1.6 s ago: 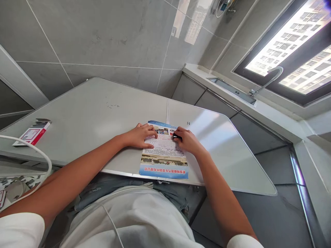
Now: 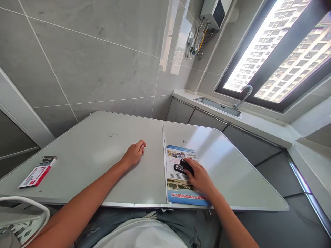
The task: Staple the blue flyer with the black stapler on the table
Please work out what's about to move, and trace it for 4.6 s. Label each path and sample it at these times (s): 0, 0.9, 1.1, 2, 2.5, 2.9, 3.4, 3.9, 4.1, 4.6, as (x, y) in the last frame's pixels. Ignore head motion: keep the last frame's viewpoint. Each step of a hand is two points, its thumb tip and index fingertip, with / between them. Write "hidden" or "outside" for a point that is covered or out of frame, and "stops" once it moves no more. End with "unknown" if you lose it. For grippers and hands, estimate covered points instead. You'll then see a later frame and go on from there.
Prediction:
blue flyer: (184, 174) (196, 176) (196, 176) (196, 176) (196, 176) (196, 176) (196, 176) (196, 176) (195, 176) (193, 174)
black stapler: (185, 167) (198, 170) (198, 170) (198, 170) (198, 170) (198, 170) (198, 170) (198, 170) (198, 171) (195, 169)
left hand: (144, 146)/(145, 149) (146, 147)/(146, 151) (147, 148)/(146, 153) (149, 149)/(149, 151) (174, 143)/(176, 140) (183, 142)/(184, 143) (148, 129)/(149, 129) (173, 144)/(173, 143) (177, 149)/(177, 149) (176, 146)/(176, 146)
right hand: (186, 169)/(182, 159) (207, 155)/(210, 159) (207, 154)/(211, 159) (207, 154)/(210, 158) (208, 153)/(210, 158) (207, 153)/(208, 157) (207, 154)/(209, 158) (218, 187)/(217, 187) (218, 192)/(220, 195) (217, 189)/(221, 197)

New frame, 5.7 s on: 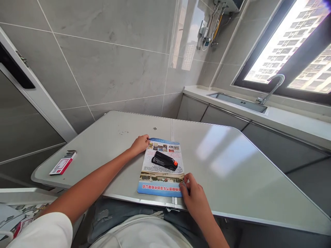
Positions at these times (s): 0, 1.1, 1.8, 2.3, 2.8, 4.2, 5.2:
blue flyer: (162, 167) (142, 165) (142, 164) (152, 167) (167, 165) (170, 166) (170, 166)
black stapler: (164, 161) (146, 156) (147, 157) (157, 161) (168, 160) (168, 156) (169, 156)
left hand: (148, 140)/(150, 142) (137, 138)/(140, 137) (140, 140)/(143, 139) (149, 142)/(152, 141) (159, 140)/(161, 139) (158, 160)/(157, 156) (159, 160)/(157, 156)
right hand: (182, 183)/(185, 186) (184, 149)/(184, 155) (163, 167)/(159, 164) (172, 177)/(168, 179) (188, 176)/(183, 177) (180, 151)/(179, 158) (180, 154)/(182, 161)

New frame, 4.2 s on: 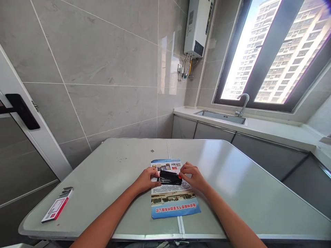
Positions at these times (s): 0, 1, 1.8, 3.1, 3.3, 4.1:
left hand: (160, 185)/(158, 180) (161, 185)/(158, 179) (158, 171)/(159, 164) (155, 164)/(156, 171) (157, 167)/(157, 175) (163, 184)/(162, 193)
right hand: (179, 171)/(180, 178) (180, 174)/(183, 181) (176, 178)/(171, 173) (172, 177)/(173, 172) (175, 178)/(176, 173) (175, 181)/(173, 180)

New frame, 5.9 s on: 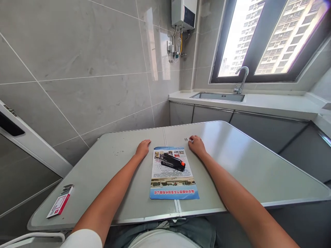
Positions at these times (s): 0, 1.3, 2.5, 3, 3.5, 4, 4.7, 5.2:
black stapler: (173, 163) (171, 162) (174, 159) (171, 169) (189, 144) (193, 151) (192, 159) (188, 158)
left hand: (149, 145)/(152, 143) (156, 159)/(157, 157) (156, 165)/(158, 164) (161, 170)/(162, 166) (163, 171)/(166, 160) (164, 175)/(167, 163) (164, 175)/(166, 164) (164, 178)/(168, 168)
right hand: (191, 142)/(189, 140) (170, 166)/(166, 157) (172, 164)/(168, 155) (168, 174)/(163, 168) (186, 147)/(185, 140) (190, 154)/(187, 147) (190, 163)/(186, 158) (183, 163)/(181, 159)

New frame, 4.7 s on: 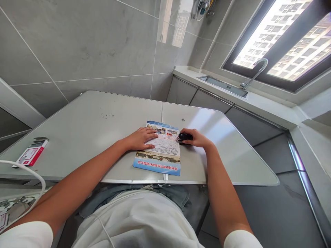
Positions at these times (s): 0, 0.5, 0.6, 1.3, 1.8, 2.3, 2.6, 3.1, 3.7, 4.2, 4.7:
blue flyer: (160, 147) (163, 151) (164, 152) (164, 152) (164, 152) (164, 153) (163, 152) (167, 153) (192, 154) stops
black stapler: (185, 138) (182, 136) (181, 137) (179, 137) (177, 137) (185, 135) (190, 125) (163, 145) (190, 147) stops
left hand: (155, 147)/(159, 137) (155, 149)/(160, 141) (155, 150)/(160, 142) (156, 150)/(160, 142) (156, 150)/(159, 142) (155, 149)/(158, 142) (154, 141)/(157, 137) (147, 127)/(148, 129) (147, 129)/(147, 132) (147, 131)/(143, 136) (147, 131)/(144, 136)
right hand: (183, 141)/(180, 136) (177, 140)/(175, 136) (176, 139)/(173, 136) (175, 138)/(171, 137) (173, 140)/(173, 141) (187, 139)/(186, 136) (190, 128)/(191, 127) (166, 149)/(166, 147) (195, 145)/(191, 137) (209, 134)/(210, 137) (209, 133)/(210, 137)

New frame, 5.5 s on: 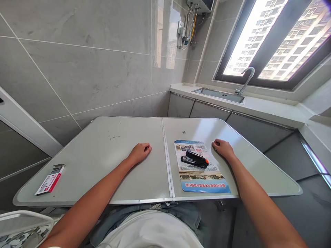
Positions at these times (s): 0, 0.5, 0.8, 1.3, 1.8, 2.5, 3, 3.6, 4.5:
blue flyer: (198, 165) (198, 165) (198, 165) (198, 165) (198, 165) (197, 166) (192, 161) (177, 161) (142, 162)
black stapler: (195, 159) (195, 159) (195, 159) (195, 159) (195, 159) (196, 160) (191, 159) (179, 165) (138, 164)
left hand: (151, 148)/(148, 153) (156, 138)/(159, 140) (177, 131)/(181, 130) (181, 133)/(183, 133) (146, 129)/(149, 129) (180, 142)/(179, 143) (177, 138)/(178, 141) (161, 137)/(162, 140) (133, 139)/(135, 138)
right hand: (213, 143)/(214, 146) (213, 143)/(213, 146) (213, 143)/(213, 145) (213, 143)/(213, 146) (212, 144)/(213, 147) (204, 166)/(204, 159) (201, 162)/(196, 155) (191, 164)/(184, 159) (146, 169)/(146, 165)

